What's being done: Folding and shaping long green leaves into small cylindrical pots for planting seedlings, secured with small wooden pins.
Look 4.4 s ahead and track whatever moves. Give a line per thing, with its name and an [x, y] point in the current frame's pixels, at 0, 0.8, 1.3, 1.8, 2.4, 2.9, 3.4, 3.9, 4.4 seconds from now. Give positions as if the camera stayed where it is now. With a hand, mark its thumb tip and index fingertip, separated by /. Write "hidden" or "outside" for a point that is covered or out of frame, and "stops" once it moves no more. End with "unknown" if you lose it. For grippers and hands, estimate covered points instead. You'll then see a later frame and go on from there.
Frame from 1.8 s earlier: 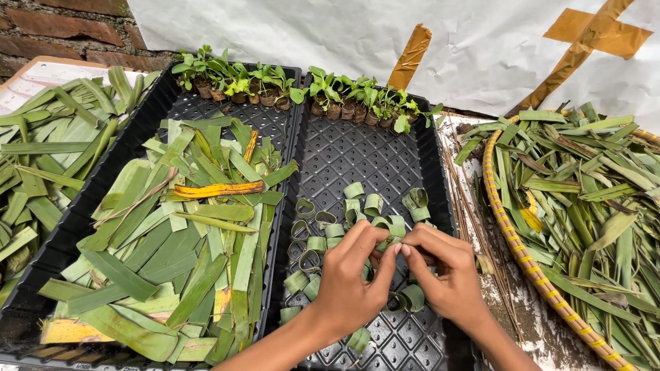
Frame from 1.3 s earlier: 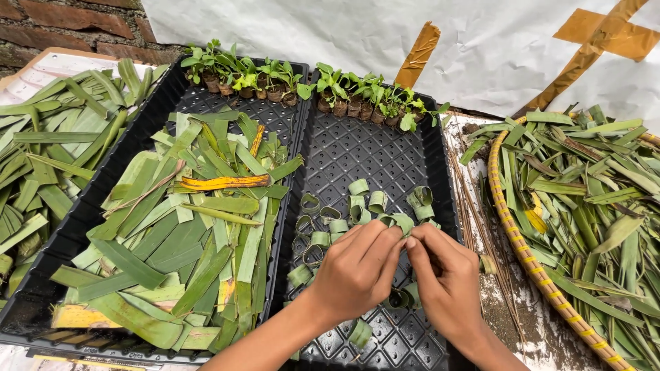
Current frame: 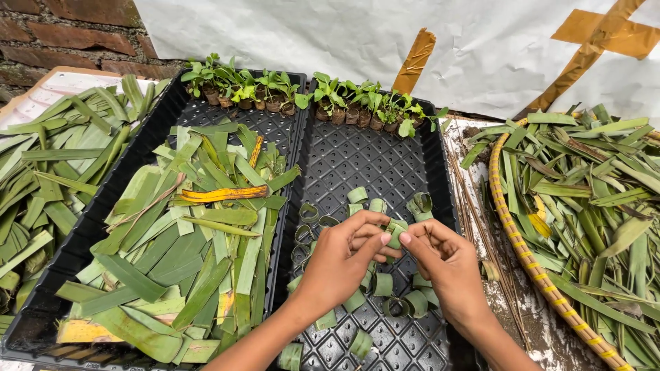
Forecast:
rolled green leaf ring: [396, 234] [372, 239] hidden hidden hidden hidden hidden hidden hidden
olive green leaf strip: [228, 215] [228, 215] [228, 215] [223, 215] [244, 206] [208, 220] hidden hidden hidden
left hand: [387, 235]/[393, 226] [303, 239]/[313, 239] [223, 217]/[226, 211] [221, 266]/[235, 232] [225, 229]/[233, 211] [206, 217]/[203, 227] [200, 228]/[211, 219] [205, 265]/[209, 234] [215, 250]/[208, 244]
right hand: [404, 237]/[404, 246] [380, 260]/[379, 257] [302, 226]/[298, 230] [248, 229]/[249, 212] [279, 219]/[283, 222] [260, 257]/[258, 248] [252, 246]/[252, 251] [244, 260]/[239, 255] [242, 266]/[218, 260]

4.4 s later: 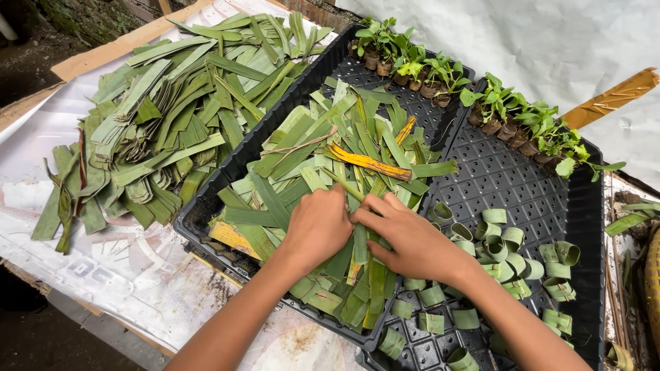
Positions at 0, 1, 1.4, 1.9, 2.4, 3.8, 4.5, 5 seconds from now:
green leaf strip: hidden [366, 223] [395, 217] [367, 176] [474, 240] [568, 281] [575, 291] [590, 286]
thin wooden pin: hidden [358, 256] [420, 247] hidden hidden hidden hidden hidden
left hand: [347, 215]/[338, 205] [344, 213]/[344, 210] [372, 185]/[350, 208] [359, 175]/[363, 184] [462, 241]/[468, 244] [546, 265]/[574, 259] [553, 282]/[558, 258] [587, 294]/[578, 291]
right hand: [371, 241]/[351, 226] [374, 258]/[379, 262] [433, 250]/[441, 251] [367, 264]/[371, 245] [505, 243]/[513, 218] [568, 312]/[581, 288] [596, 306]/[587, 304] [594, 299]/[592, 306]

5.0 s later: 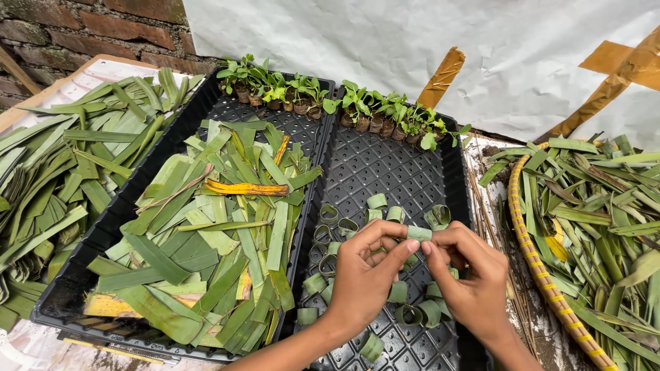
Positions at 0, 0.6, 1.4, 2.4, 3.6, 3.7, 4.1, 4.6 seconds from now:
green leaf strip: [419, 235] [395, 218] [416, 232] [416, 231] [399, 237] [400, 235] [392, 235] [392, 234]
thin wooden pin: hidden [410, 238] [421, 246] [418, 243] [410, 242] [410, 240] [402, 241] [401, 239]
left hand: [417, 243]/[414, 243] [395, 223]/[398, 219] [414, 246]/[413, 241] [406, 243]/[411, 240] [395, 230]/[397, 234] [396, 228]/[399, 233] [387, 227]/[391, 236] [388, 224]/[391, 238]
right hand: [423, 245]/[425, 251] [443, 242]/[431, 241] [431, 256]/[420, 266] [423, 253]/[432, 275] [423, 244]/[415, 257] [423, 243]/[413, 255] [410, 242]/[404, 268] [411, 238]/[407, 269]

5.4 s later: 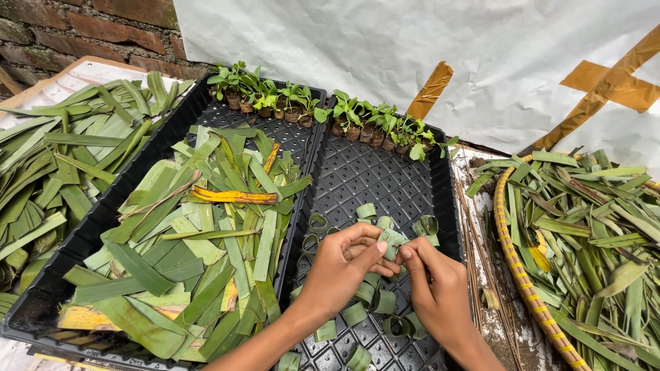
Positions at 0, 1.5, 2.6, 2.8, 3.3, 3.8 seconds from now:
green leaf strip: [392, 243] [395, 243] [408, 247] [428, 243] [407, 246] hidden
left hand: [388, 244]/[392, 246] [392, 247]/[398, 260] [395, 248]/[407, 244] [381, 239]/[398, 235] [389, 251]/[402, 254] [296, 258]/[306, 251]
right hand: [405, 252]/[402, 264] [400, 263]/[391, 268] [413, 255]/[415, 261] [440, 255]/[442, 242] [422, 272]/[404, 273] [334, 283]/[334, 293]

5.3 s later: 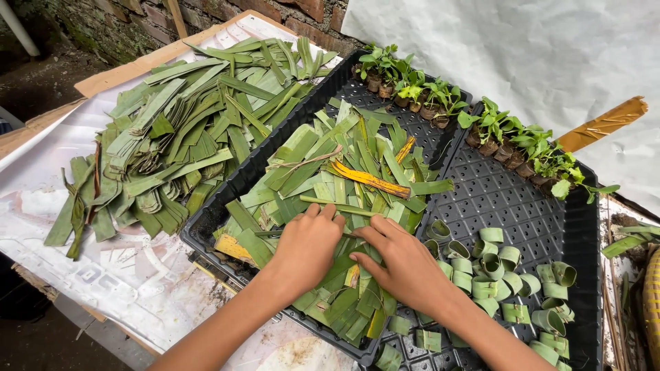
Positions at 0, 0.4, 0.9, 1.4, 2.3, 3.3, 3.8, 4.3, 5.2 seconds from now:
green leaf strip: hidden [431, 238] [525, 282] [563, 281] [527, 286] [591, 306] [546, 280] [561, 295] [550, 295]
thin wooden pin: hidden hidden hidden hidden hidden hidden [537, 296] [550, 308] [553, 305]
left hand: [318, 244]/[331, 230] [423, 247]/[428, 244] [522, 274]/[523, 290] [553, 290]/[559, 284] [511, 281]/[535, 271] [592, 330]/[583, 307] [542, 284]/[540, 283] [568, 310]/[567, 306] [547, 291]/[550, 293]
right hand: [354, 257]/[358, 237] [445, 239]/[441, 229] [542, 308]/[544, 296] [568, 306]/[562, 295] [515, 327]/[540, 296] [575, 318]/[580, 332] [570, 327]/[550, 304] [561, 325]/[542, 313] [560, 315]/[548, 332]

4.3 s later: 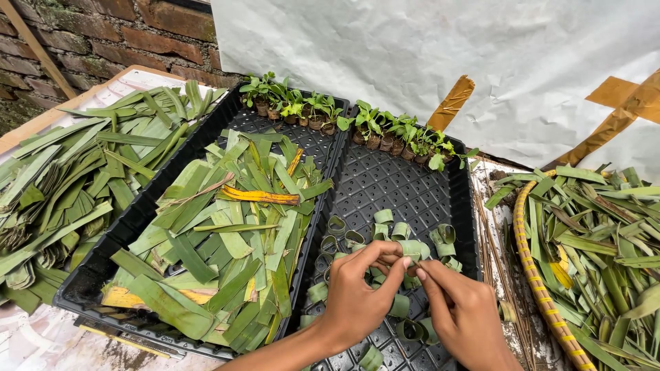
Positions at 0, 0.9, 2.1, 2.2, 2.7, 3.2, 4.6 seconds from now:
right hand: [422, 276]/[411, 271] [417, 268]/[417, 286] [418, 266]/[417, 284] [416, 269]/[416, 285] [410, 264]/[413, 291] [414, 265]/[417, 288] [410, 266]/[407, 286]

